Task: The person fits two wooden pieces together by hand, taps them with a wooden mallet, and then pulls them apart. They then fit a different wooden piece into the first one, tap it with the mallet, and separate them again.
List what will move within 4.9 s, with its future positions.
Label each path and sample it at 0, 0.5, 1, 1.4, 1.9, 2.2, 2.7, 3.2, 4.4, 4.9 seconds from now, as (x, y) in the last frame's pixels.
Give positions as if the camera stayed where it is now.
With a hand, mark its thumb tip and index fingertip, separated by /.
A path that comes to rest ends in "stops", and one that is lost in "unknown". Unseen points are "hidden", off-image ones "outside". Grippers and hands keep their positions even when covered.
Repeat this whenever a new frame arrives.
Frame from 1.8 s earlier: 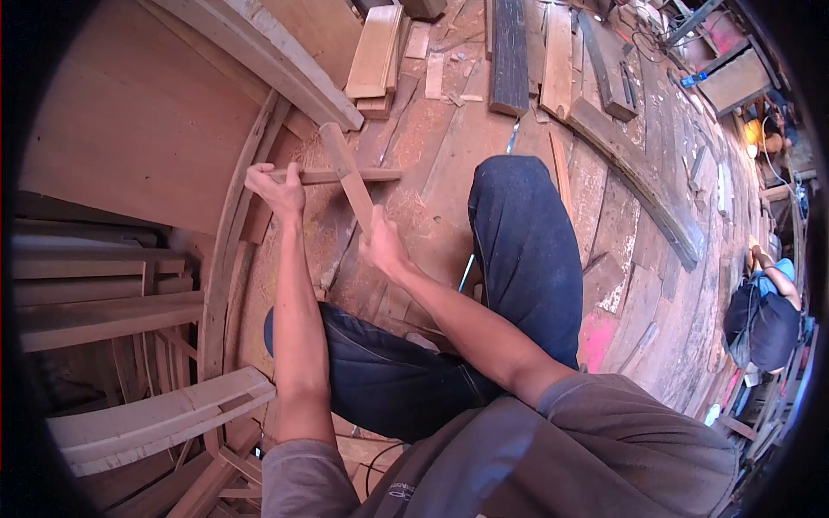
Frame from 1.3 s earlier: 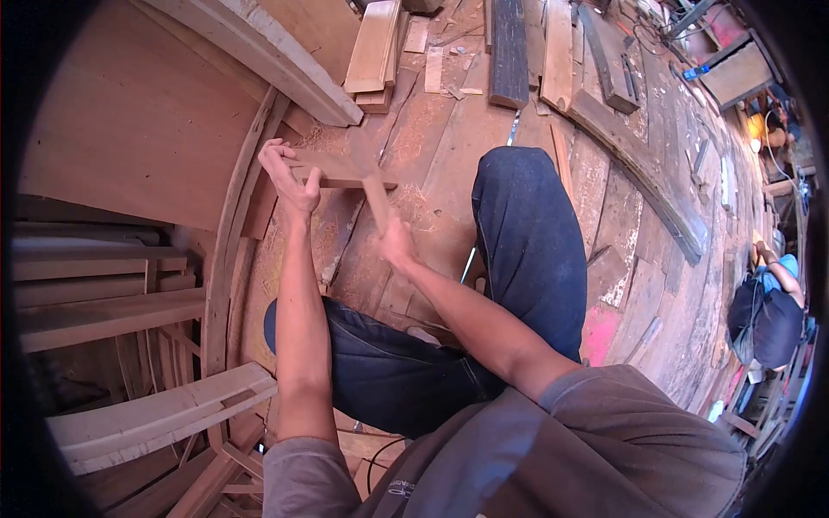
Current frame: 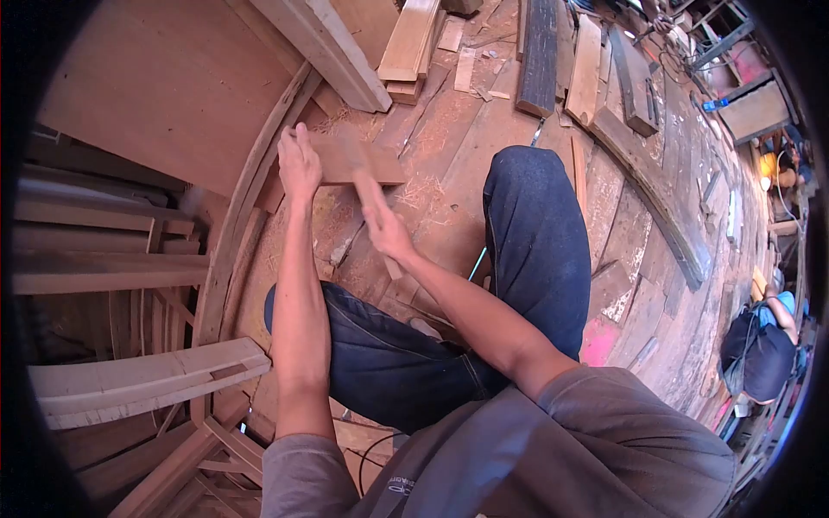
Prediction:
short flat wooden board: (339, 161) (344, 163) (344, 165) (331, 157) (324, 163) (316, 161) (303, 178) stops
long wooden stick (mallet): (370, 202) (394, 204) (374, 202) (378, 202) (383, 172) (361, 167) (334, 184) (328, 173) stops
left hand: (301, 129)/(289, 129) (298, 145)/(290, 132) (302, 150)/(287, 135) (303, 145)/(275, 126) (296, 135)/(280, 122) (294, 152)/(280, 130) (296, 141)/(266, 137) (277, 151)/(273, 144) (290, 146)/(279, 139) (287, 150)/(284, 153)
right hand: (370, 211)/(381, 180) (385, 211)/(399, 186) (366, 202)/(385, 178) (368, 197)/(380, 184) (381, 173)/(371, 174) (361, 181)/(354, 175) (341, 209)/(340, 188) (352, 208)/(353, 168) stops

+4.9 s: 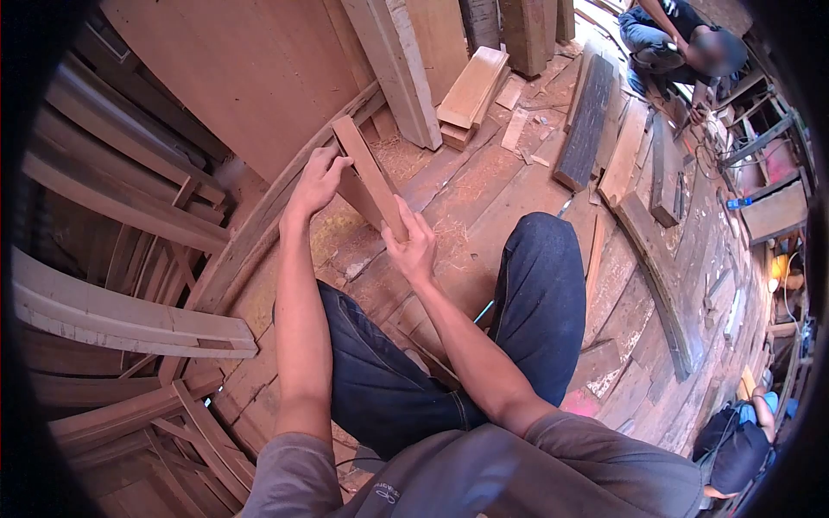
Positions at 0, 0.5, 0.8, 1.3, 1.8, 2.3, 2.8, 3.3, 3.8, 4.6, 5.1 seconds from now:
long wooden stick (mallet): (378, 189) (374, 191) (377, 187) (370, 192) (375, 191) (376, 189) (375, 188) (373, 184) (368, 190) (368, 192) (396, 192)
left hand: (346, 159)/(340, 161) (339, 163)/(337, 147) (338, 165)/(329, 139) (341, 165)/(332, 166) (336, 170)/(334, 144) (354, 174)/(334, 137) (354, 174)/(333, 139) (348, 174)/(329, 142) (342, 175)/(334, 153) (344, 173)/(335, 152) (345, 159)/(327, 138)

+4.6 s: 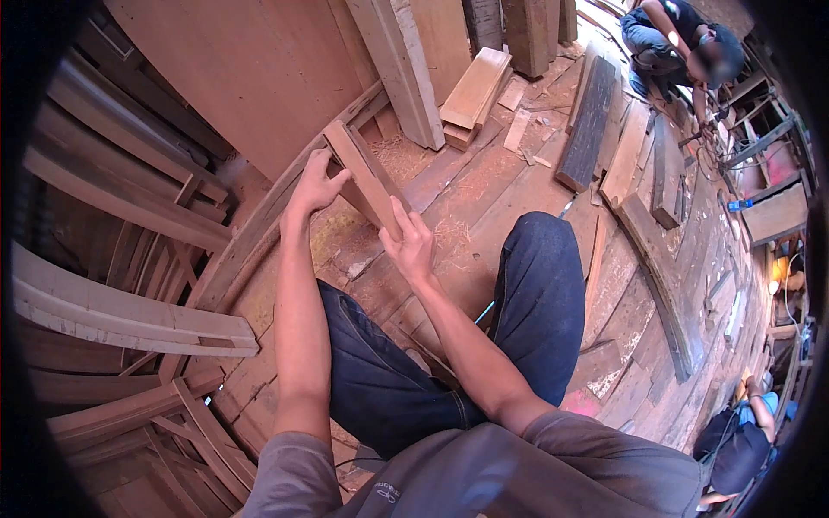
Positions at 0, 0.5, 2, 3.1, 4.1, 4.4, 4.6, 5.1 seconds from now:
short flat wooden board: (355, 196) (364, 185) (370, 198) (377, 201) (393, 190) (388, 187) (379, 188) (369, 193)
long wooden stick (mallet): (372, 190) (399, 191) (404, 244) (409, 229) (427, 211) (418, 207) (408, 192) (386, 192)
left hand: (348, 172)/(339, 151) (350, 158)/(332, 137) (356, 150)/(341, 139) (380, 154)/(351, 151) (382, 176)/(381, 147) (370, 172)/(371, 147) (361, 173)/(358, 152) (363, 178)/(356, 154)
right hand: (387, 231)/(396, 196) (395, 220)/(405, 206) (395, 240)/(408, 217) (399, 231)/(407, 227) (414, 217)/(420, 213) (407, 215)/(418, 206) (399, 216)/(415, 196) (390, 218)/(402, 197)

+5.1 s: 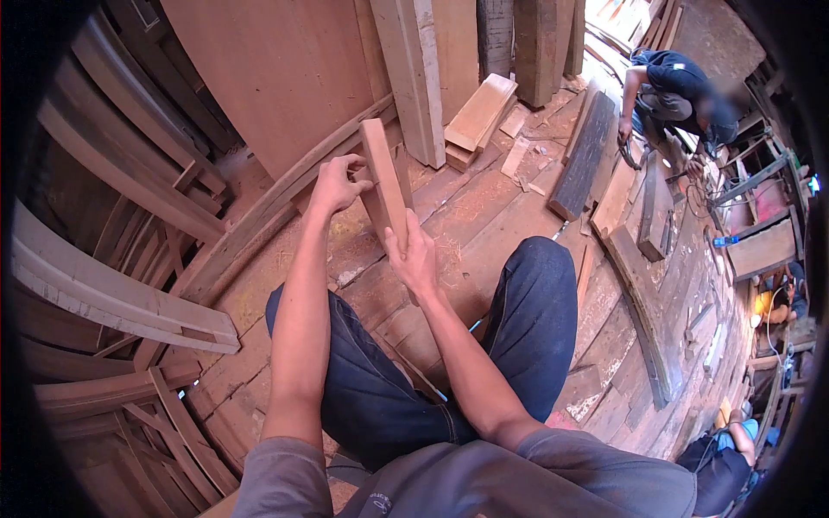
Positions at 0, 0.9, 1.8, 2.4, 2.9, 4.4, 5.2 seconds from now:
short flat wooden board: (373, 201) (408, 174) (413, 210) (395, 186) (393, 192) (403, 206) (393, 198)
long wooden stick (mallet): (392, 201) (453, 215) (445, 256) (458, 202) (436, 195) (450, 204) (459, 230)
left hand: (369, 185)/(365, 161) (400, 184)/(395, 166) (407, 229)/(412, 176) (403, 173)/(387, 149) (398, 184)/(382, 172) (416, 195)/(409, 180) (404, 198)/(398, 177)
right hand: (394, 227)/(407, 208) (446, 226)/(470, 187) (435, 233)/(449, 208) (450, 215)/(473, 184) (440, 232)/(453, 190) (447, 236)/(467, 192) (456, 236)/(469, 194)

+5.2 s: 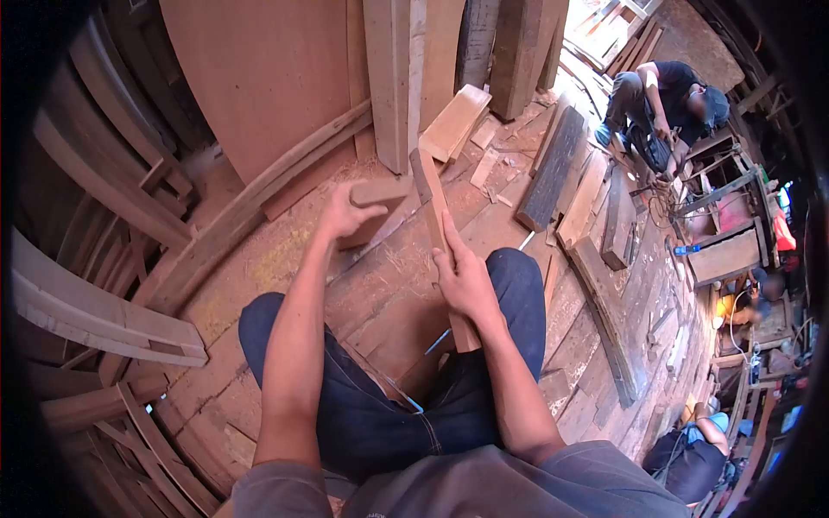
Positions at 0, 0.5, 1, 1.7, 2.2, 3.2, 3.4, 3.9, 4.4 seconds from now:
short flat wooden board: (373, 210) (364, 204) (366, 207) (365, 204) (384, 207) (389, 203) (377, 197) (365, 198) (407, 230)
long wooden stick (mallet): (443, 246) (430, 255) (421, 243) (411, 226) (433, 226) (426, 236) (420, 251) (422, 250) (436, 197)
left hand: (385, 211)/(378, 189) (376, 206)/(369, 184) (381, 210)/(373, 188) (377, 203)/(368, 179) (394, 214)/(390, 188) (397, 207)/(391, 183) (395, 204)/(388, 181) (372, 192)/(362, 171) (413, 233)/(405, 186)
right hand: (440, 251)/(454, 210) (430, 270)/(442, 224) (419, 265)/(433, 216) (406, 231)/(415, 185) (428, 232)/(438, 190) (422, 243)/(428, 197) (418, 266)/(423, 216) (418, 267)/(424, 215) (408, 195)/(431, 178)

